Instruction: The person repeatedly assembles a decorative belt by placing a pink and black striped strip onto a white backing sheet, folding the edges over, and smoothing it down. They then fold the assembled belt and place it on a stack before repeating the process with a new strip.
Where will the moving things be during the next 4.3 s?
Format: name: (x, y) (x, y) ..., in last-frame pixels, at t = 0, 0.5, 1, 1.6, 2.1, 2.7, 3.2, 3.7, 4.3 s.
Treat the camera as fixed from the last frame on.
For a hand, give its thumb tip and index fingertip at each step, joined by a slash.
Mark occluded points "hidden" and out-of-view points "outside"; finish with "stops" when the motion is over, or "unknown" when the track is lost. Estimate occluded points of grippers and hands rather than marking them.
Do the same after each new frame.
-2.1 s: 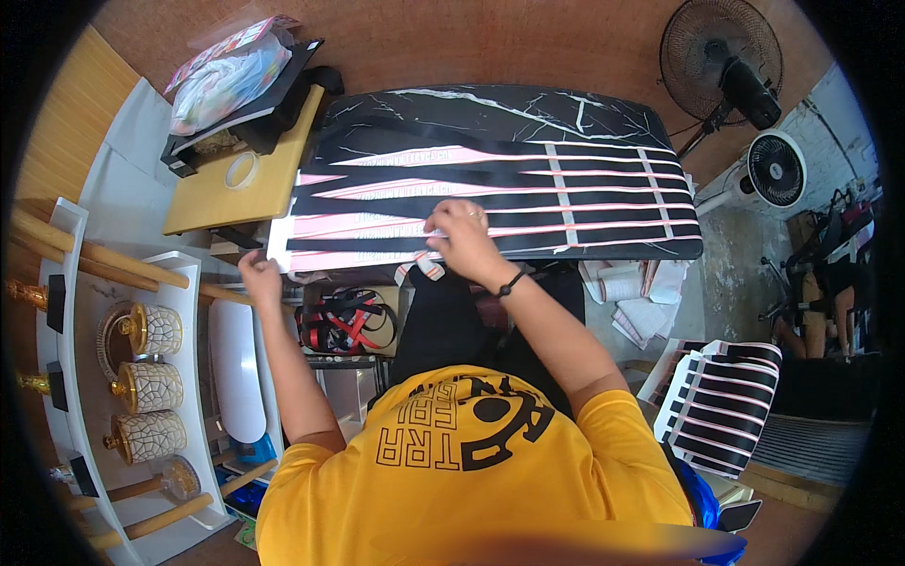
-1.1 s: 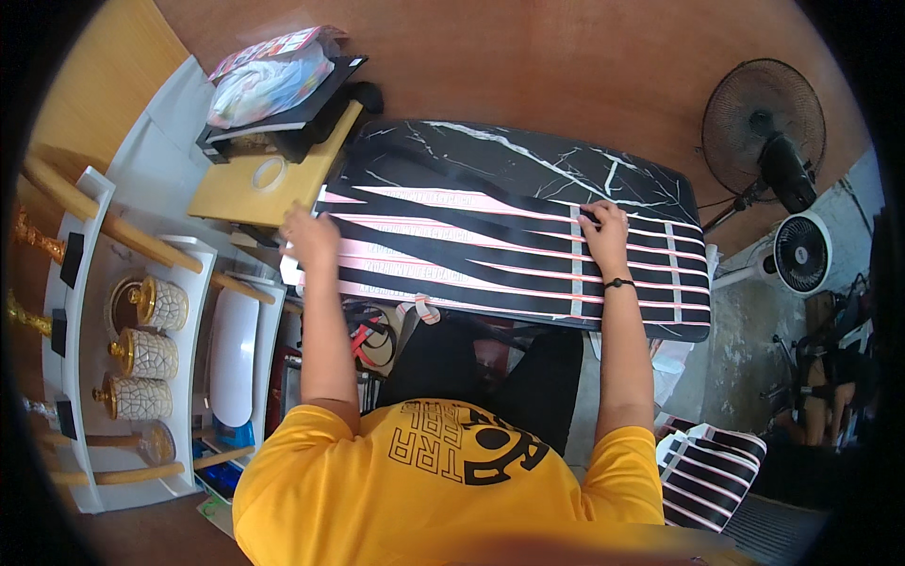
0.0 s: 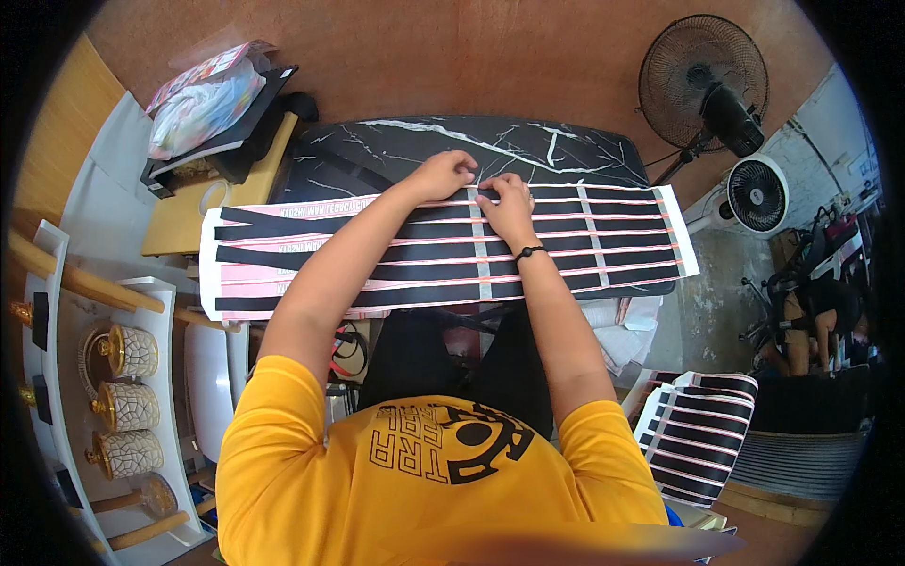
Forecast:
strip of tape with red marks: (479, 243) (478, 247) (478, 247) (479, 245) (475, 239) (475, 240) (480, 245) (458, 248) (463, 257)
left hand: (468, 178)/(470, 167) (477, 187)/(481, 174) (474, 186)/(478, 167) (466, 189)/(465, 180) (464, 162)/(463, 162) (462, 190)/(467, 182) (460, 188)/(466, 185) (447, 198)/(449, 191) (449, 223)/(450, 221)
right hand: (478, 201)/(484, 189) (473, 200)/(487, 189) (476, 196)/(485, 193) (480, 193)/(490, 185) (477, 204)/(490, 165) (485, 198)/(495, 174) (482, 207)/(481, 195) (463, 210)/(460, 195) (465, 217)/(471, 209)

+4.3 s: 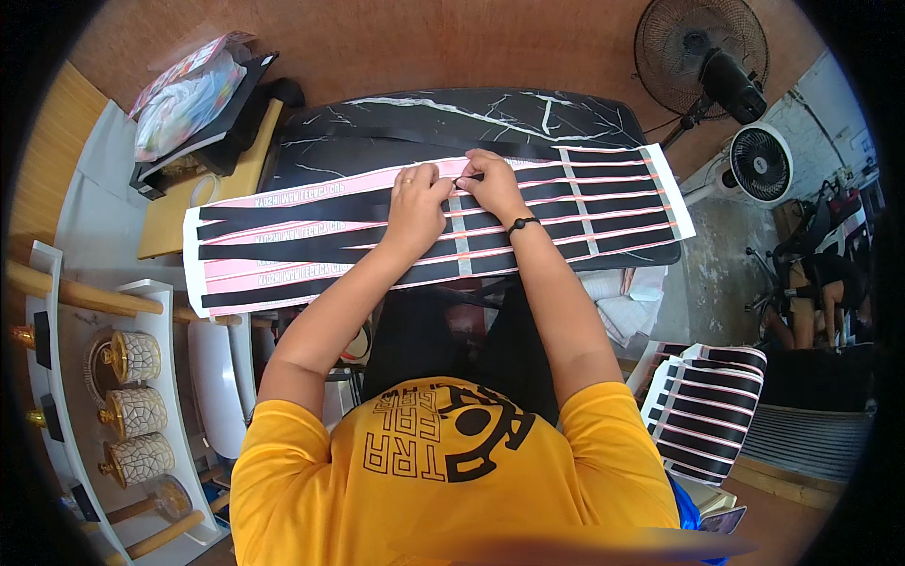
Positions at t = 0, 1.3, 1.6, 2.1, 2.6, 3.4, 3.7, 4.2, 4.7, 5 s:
pink printed paper sheet with black ribbons: (444, 224) (439, 211) (439, 211) (439, 203) (442, 199) (437, 203) (437, 204) (431, 208) (423, 211) (417, 217)
strip of tape with red marks: (460, 226) (463, 220) (464, 226) (457, 283) (469, 312) (474, 280) (463, 277) stops
left hand: (442, 191)/(443, 190) (431, 247)/(425, 245) (414, 254)/(409, 254) (418, 328)/(414, 326) (451, 376)/(454, 373) (470, 385)/(478, 367) (397, 345)/(393, 323) (366, 311)/(359, 295) (328, 287)/(335, 298) (324, 298)/(319, 311)
right hand: (459, 185)/(465, 177) (474, 195)/(479, 191) (491, 195)/(488, 191) (490, 206)/(496, 198) (493, 220)/(497, 218) (491, 224)/(497, 208) (492, 224)/(497, 209) (494, 222)/(499, 206) (485, 232)/(489, 212) (475, 234)/(480, 214)

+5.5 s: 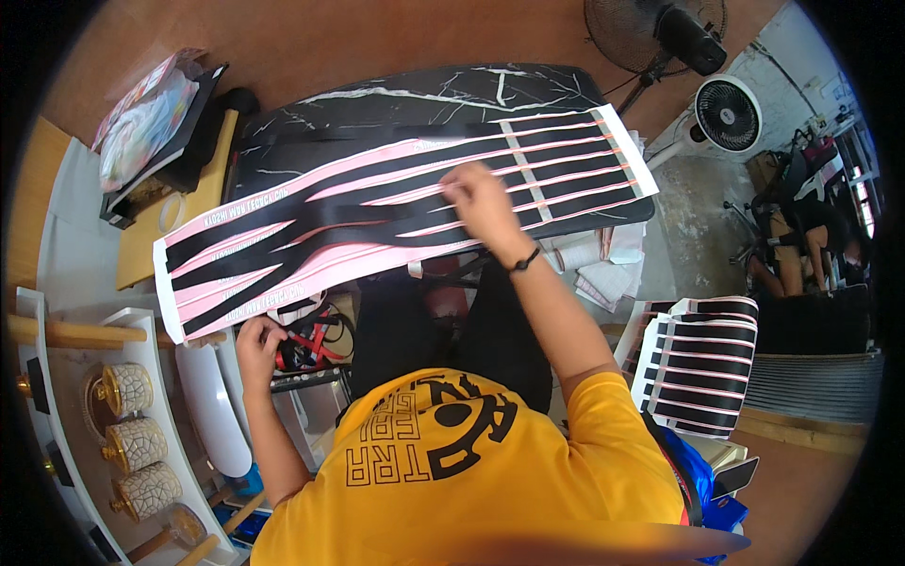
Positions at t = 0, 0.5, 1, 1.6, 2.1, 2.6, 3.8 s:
pink printed paper sheet with black ribbons: (410, 205) (421, 197) (432, 205) (433, 209) (436, 206) (440, 206) (442, 193)
strip of tape with red marks: (526, 171) (528, 170) (531, 170) (532, 172) (538, 168) (540, 169) (570, 163)
left hand: (279, 332)/(273, 334) (397, 188)/(386, 183) (501, 123)/(490, 122) (499, 123)/(488, 123) (487, 126)/(478, 115) (497, 140)/(507, 126) (498, 158)/(502, 159)
right hand: (450, 191)/(450, 182) (505, 131)/(510, 121) (503, 134)/(512, 125) (505, 131)/(510, 124) (503, 145)/(516, 103) (529, 126)/(536, 111) (515, 130)/(518, 124)

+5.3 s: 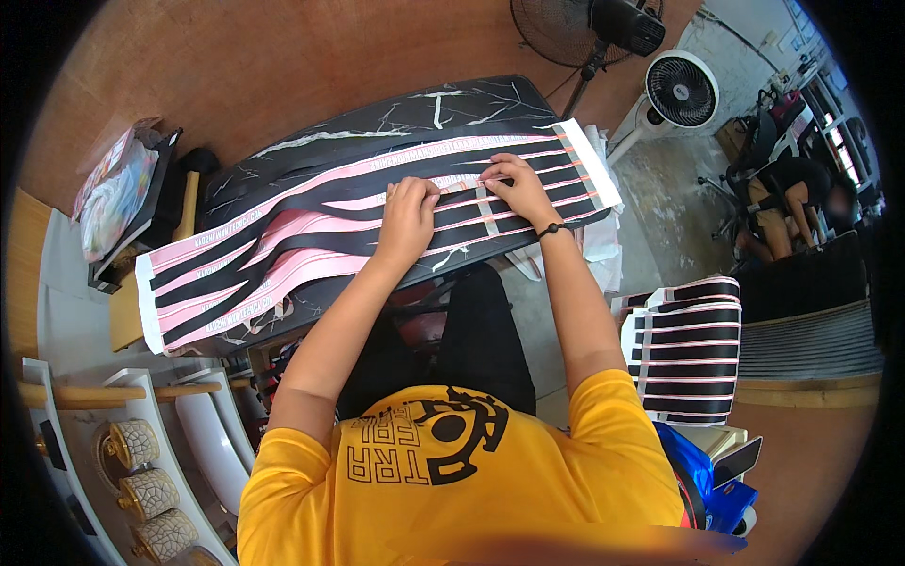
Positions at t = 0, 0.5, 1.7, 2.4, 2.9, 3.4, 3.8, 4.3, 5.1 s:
pink printed paper sheet with black ribbons: (382, 212) (382, 213) (376, 208) (375, 208) (374, 215) (381, 211) (389, 210) (404, 217) (413, 218)
strip of tape with red marks: (481, 195) (475, 206) (463, 249) (504, 296) (491, 253) stops
strip of tape with red marks: (581, 166) (581, 166) (581, 166) (581, 166) (581, 166) (581, 166) (549, 129) (552, 124) (554, 123)
left hand: (434, 197)/(433, 194) (433, 239)/(435, 240) (423, 282)/(422, 284) (511, 381)/(518, 356) (525, 430)/(530, 416) (454, 214)/(441, 181) (411, 234)/(398, 200) (528, 124)/(524, 117) (537, 128)/(530, 131)
right hand: (487, 184)/(487, 178) (487, 174)/(490, 172) (500, 217)/(506, 200) (501, 216)/(504, 197) (500, 217)/(504, 198) (560, 152)/(563, 145) (537, 135)/(550, 135) stops

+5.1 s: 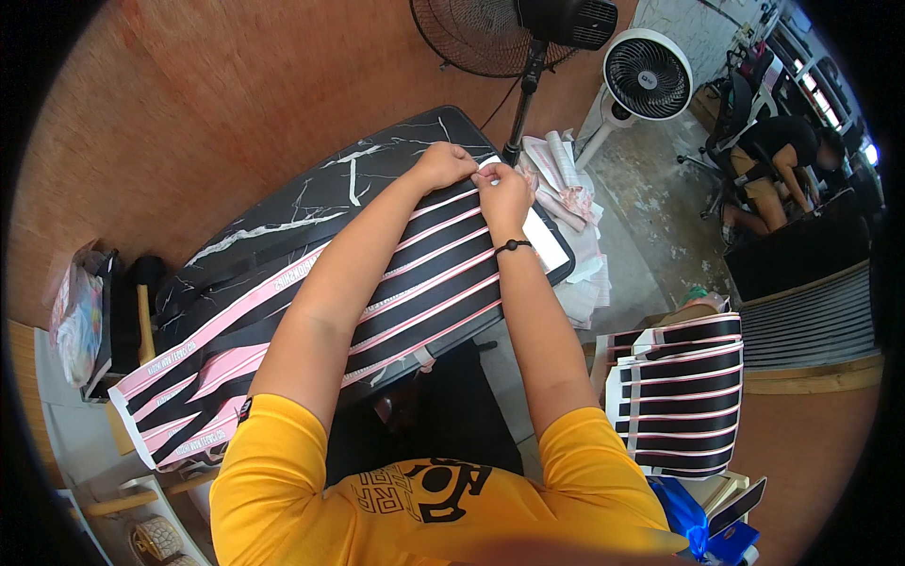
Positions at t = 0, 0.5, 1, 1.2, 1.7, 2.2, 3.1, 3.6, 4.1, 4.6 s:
strip of tape with red marks: (484, 174) (485, 182) (482, 179) (486, 175) (499, 183) (494, 182) (501, 194) (500, 201) (505, 225) (505, 231)
left hand: (476, 167)/(470, 170) (466, 181)/(458, 172) (460, 155)/(461, 152) (456, 152)/(457, 147) (467, 166)/(458, 143) (474, 189)/(460, 187) (471, 181)/(461, 174) (484, 204)/(468, 196) (482, 207)/(469, 194) (489, 205)/(470, 192)
right hand: (475, 175)/(486, 177) (485, 171)/(490, 169) (478, 186)/(488, 168) (478, 184)/(487, 169) (492, 173)/(490, 160) (489, 171)/(489, 172) (512, 162)/(504, 166) (514, 162)/(505, 164) (519, 192)/(514, 191) (522, 201)/(517, 199)

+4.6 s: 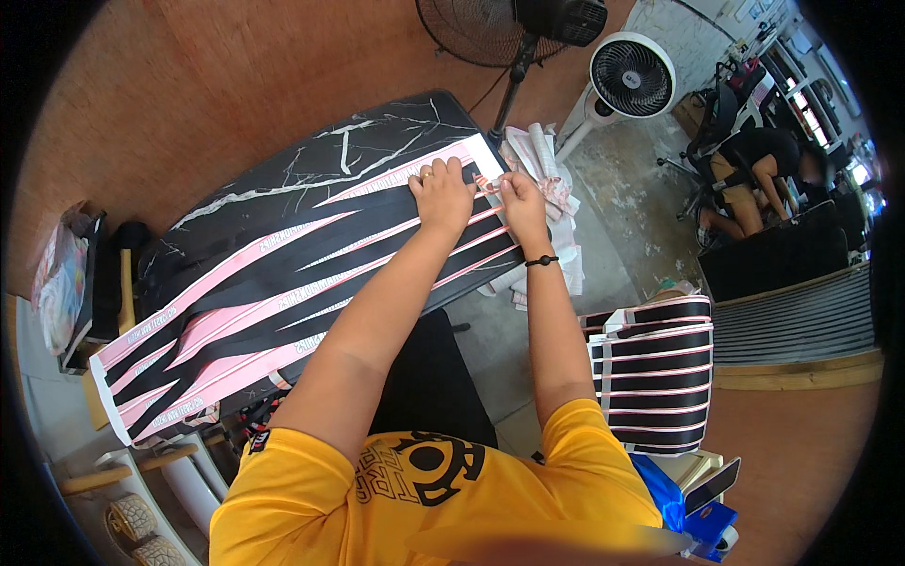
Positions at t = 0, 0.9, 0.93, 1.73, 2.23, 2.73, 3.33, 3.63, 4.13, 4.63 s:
strip of tape with red marks: (491, 194) (509, 221) (511, 223) (503, 209) (505, 209) (507, 208) (515, 211) (513, 217) (522, 226) (534, 234)
left hand: (472, 183)/(455, 169) (472, 188)/(455, 173) (472, 188)/(455, 173) (481, 180)/(461, 156) (484, 211)/(477, 175) (489, 217)/(479, 184) stops
right hand: (503, 182)/(499, 180) (540, 213)/(531, 215) (543, 215)/(533, 217) (513, 223)/(525, 202) (513, 222)/(524, 201) (513, 223)/(523, 202) (534, 212)/(530, 206) (543, 215)/(535, 214) (556, 232)/(550, 232) (576, 252)/(572, 252)

